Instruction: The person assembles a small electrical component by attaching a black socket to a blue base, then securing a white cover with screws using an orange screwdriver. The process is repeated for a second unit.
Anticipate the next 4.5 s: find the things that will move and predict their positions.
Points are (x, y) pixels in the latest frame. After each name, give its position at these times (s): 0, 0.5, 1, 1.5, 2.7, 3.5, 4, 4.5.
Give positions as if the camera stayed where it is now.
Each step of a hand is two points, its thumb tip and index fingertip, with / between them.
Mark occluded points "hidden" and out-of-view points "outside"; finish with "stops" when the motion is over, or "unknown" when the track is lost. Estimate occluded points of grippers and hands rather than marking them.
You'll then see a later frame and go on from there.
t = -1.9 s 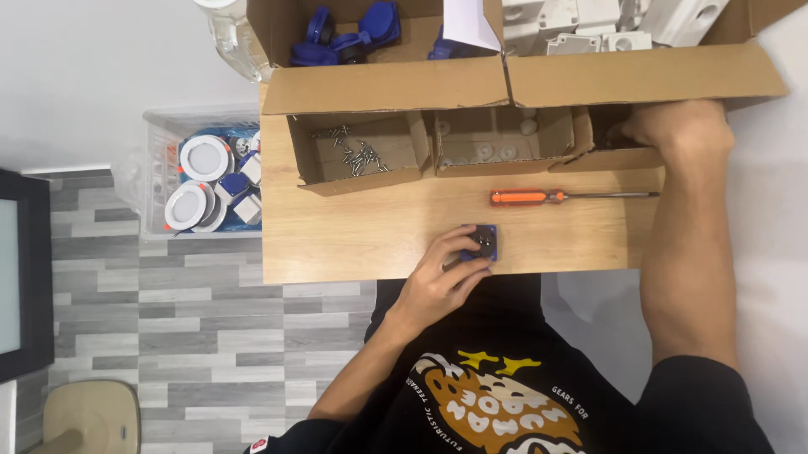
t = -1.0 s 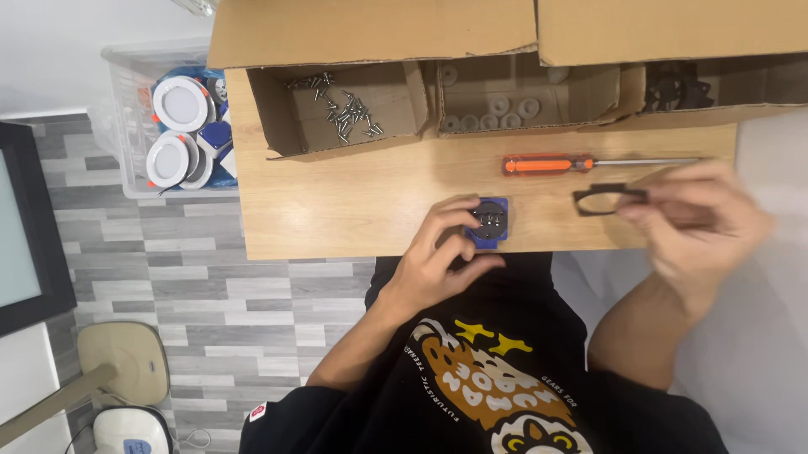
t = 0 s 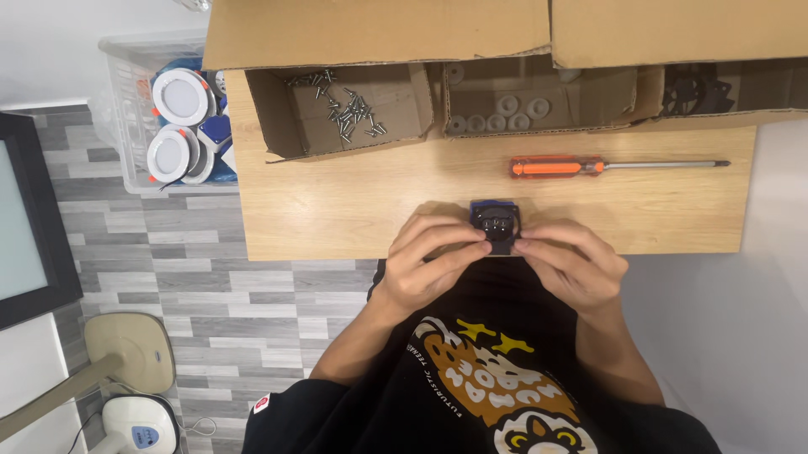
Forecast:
blue socket with black core: (494, 224) (494, 224) (494, 224) (493, 224) (494, 234) (481, 241) (494, 268) (472, 267)
black square gasket: (499, 228) (495, 224) (494, 223) (493, 222) (494, 235) (483, 243) (495, 271) (474, 270)
left hand: (487, 238)/(491, 247) (482, 231)/(492, 240) (482, 234)/(492, 239) (480, 233)/(489, 239) (489, 273)/(484, 235) (506, 269)/(483, 219) (534, 291)/(479, 241) (510, 295)/(446, 246)

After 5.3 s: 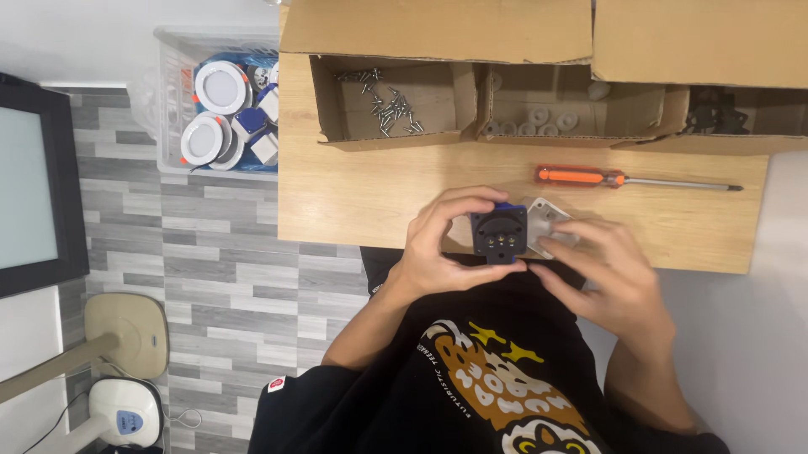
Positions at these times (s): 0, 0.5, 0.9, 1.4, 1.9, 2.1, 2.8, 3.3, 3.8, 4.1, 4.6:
blue socket with black core: (500, 232) (515, 237) (514, 239) (513, 239) (510, 238) (510, 239) (502, 240) (471, 226) (531, 231) (524, 231) (523, 227)
black square gasket: (500, 236) (516, 241) (517, 241) (515, 242) (512, 241) (511, 242) (505, 243) (479, 224) hidden hidden hidden
white plastic housing: (550, 227) (546, 223) (546, 223) (546, 223) (546, 223) (546, 223) (549, 225) (529, 232) (535, 231) (530, 230) (525, 226)
left hand: (523, 272)/(491, 206) (536, 262)/(514, 204) (534, 258)/(518, 205) (530, 257)/(516, 205) (528, 258)/(517, 206) (527, 261)/(518, 208) (512, 274)/(489, 214) (482, 269)/(468, 200) (543, 266)/(542, 212) (544, 262)/(547, 213) (545, 259)/(545, 213)
right hand: (540, 263)/(546, 244) (543, 224)/(549, 216) (542, 222)/(545, 216) (542, 221)/(544, 217) (539, 221)/(539, 217) (538, 221)/(538, 217) (579, 230)/(579, 221) (526, 256)/(553, 198) (514, 259)/(541, 193) stops

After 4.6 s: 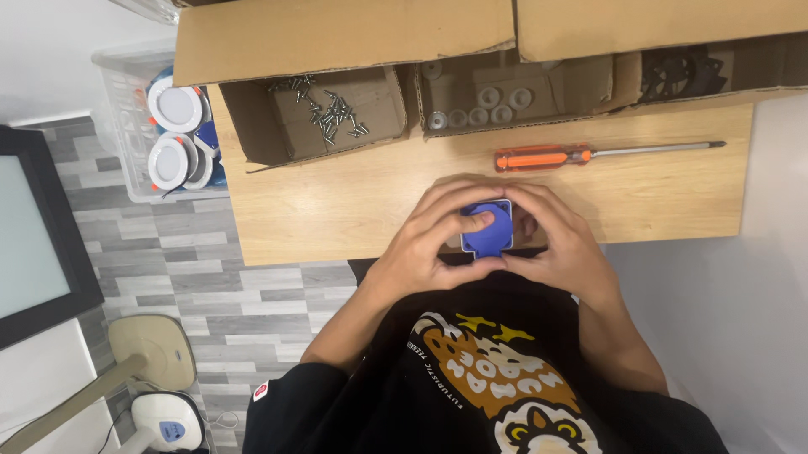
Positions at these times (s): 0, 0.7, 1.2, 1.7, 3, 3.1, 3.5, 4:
blue socket with black core: (486, 228) (485, 237) (477, 237) (481, 241) (471, 230) (472, 234) (461, 252) (476, 265)
white plastic housing: (487, 227) (482, 237) (472, 240) (478, 245) (475, 219) (477, 223) (470, 233) (479, 231)
small white round plug: hidden hidden hidden (461, 110) (512, 231) (514, 234) (505, 240) hidden
left hand: (510, 263)/(501, 216) (502, 276)/(488, 230) (506, 271)/(466, 229) (499, 278)/(476, 233) (504, 249)/(478, 216) (504, 253)/(476, 222) (500, 270)/(464, 244) (490, 267)/(483, 268)
right hand: (486, 259)/(502, 189) (470, 172)/(444, 122) (433, 81)/(450, 69) (465, 119)/(455, 108) (512, 235)/(515, 223) (513, 235)/(517, 223) (505, 246)/(509, 225) (529, 239)/(516, 253)

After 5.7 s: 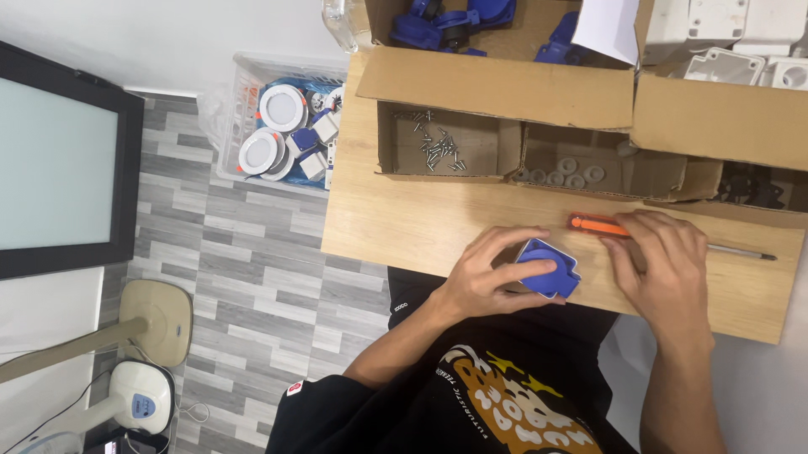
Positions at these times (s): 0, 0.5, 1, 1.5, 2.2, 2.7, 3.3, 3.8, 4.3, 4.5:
blue socket with black core: (548, 271) (557, 273) (550, 255) (544, 249) stops
white plastic housing: (544, 266) (552, 268) (547, 254) stops
orange screwdriver: (656, 236) (760, 296) (558, 167) (524, 148) (660, 190) (685, 249) (683, 258) (683, 260) (701, 264) (719, 271)
small silver screw: hidden hidden hidden hidden (478, 155) (501, 219) (494, 232) (497, 231) (508, 256) (529, 264)
left hand: (560, 303)/(552, 265) (566, 305)/(566, 268) (564, 285)/(556, 250) (557, 272)/(553, 239) (558, 287)/(541, 229) (494, 230)/(490, 199) (498, 239)/(487, 234) (503, 243)/(492, 232) (518, 264)/(504, 264) (534, 272)/(527, 269)
right hand: (610, 234)/(618, 222) outside/(787, 298) (579, 189)/(619, 171) (529, 161)/(567, 144) (721, 209)/outside (783, 271)/(790, 251) (787, 282)/outside (780, 287)/outside (792, 287)/(770, 246) outside/(794, 251)

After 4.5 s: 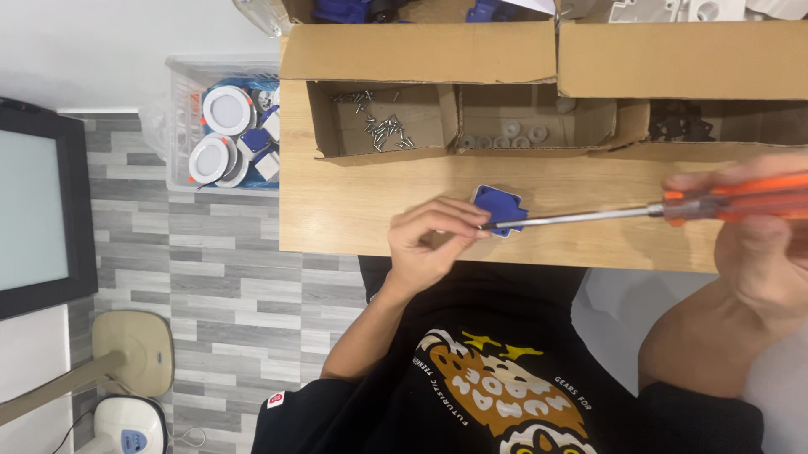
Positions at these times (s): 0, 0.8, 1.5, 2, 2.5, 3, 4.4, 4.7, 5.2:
blue socket with black core: (500, 211) (514, 220) (511, 224) (513, 222) stops
white plastic housing: (499, 211) (509, 226) (503, 235) (504, 233) (507, 229) stops
orange screwdriver: (664, 208) (653, 214) (611, 204) (621, 209) (617, 212) (624, 222) (659, 245) stops
small silver screw: (481, 227) (533, 221) (538, 210) (542, 207) (558, 208) (575, 203) hidden hidden hidden
left hand: (486, 234)/(477, 231) (511, 242)/(526, 210) (521, 250)/(522, 211) (522, 251)/(523, 211) (525, 249)/(526, 211) (528, 247)/(530, 209) stops
right hand: (765, 219)/(726, 176) (713, 217)/(688, 173) (602, 225)/(680, 143) (665, 232)/(693, 167) (561, 224)/(652, 180) (638, 252)/(639, 191) (639, 248)/(622, 213) (625, 243)/(622, 229) (594, 265)/(613, 208)

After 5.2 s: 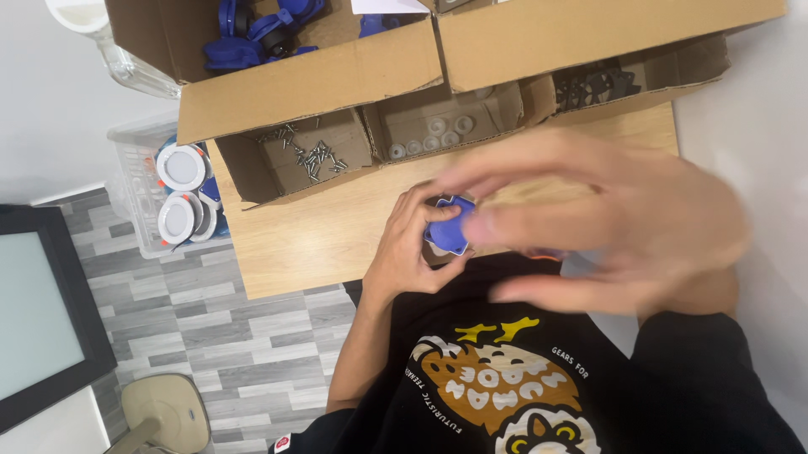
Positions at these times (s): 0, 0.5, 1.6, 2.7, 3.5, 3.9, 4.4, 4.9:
orange screwdriver: (537, 250) (531, 254) (522, 230) (588, 172) (353, 141) (449, 193) (523, 241) (552, 235)
small silver screw: hidden hidden hidden hidden hidden (290, 194) (353, 240) (372, 246)
left hand: (471, 249)/(455, 211) (473, 252)/(458, 212) (468, 248)/(457, 211) (461, 260)/(446, 220) (459, 267)/(428, 210) (342, 237)/(339, 217) (363, 238)/(364, 221) (380, 248)/(378, 236)
right hand: (499, 275)/(475, 230) (476, 239)/(473, 218) (488, 276)/(474, 233) (641, 186)/(607, 164) (377, 153)/(377, 132) (510, 206)/(561, 188) (591, 260)/(659, 238) (628, 240)/(688, 212)

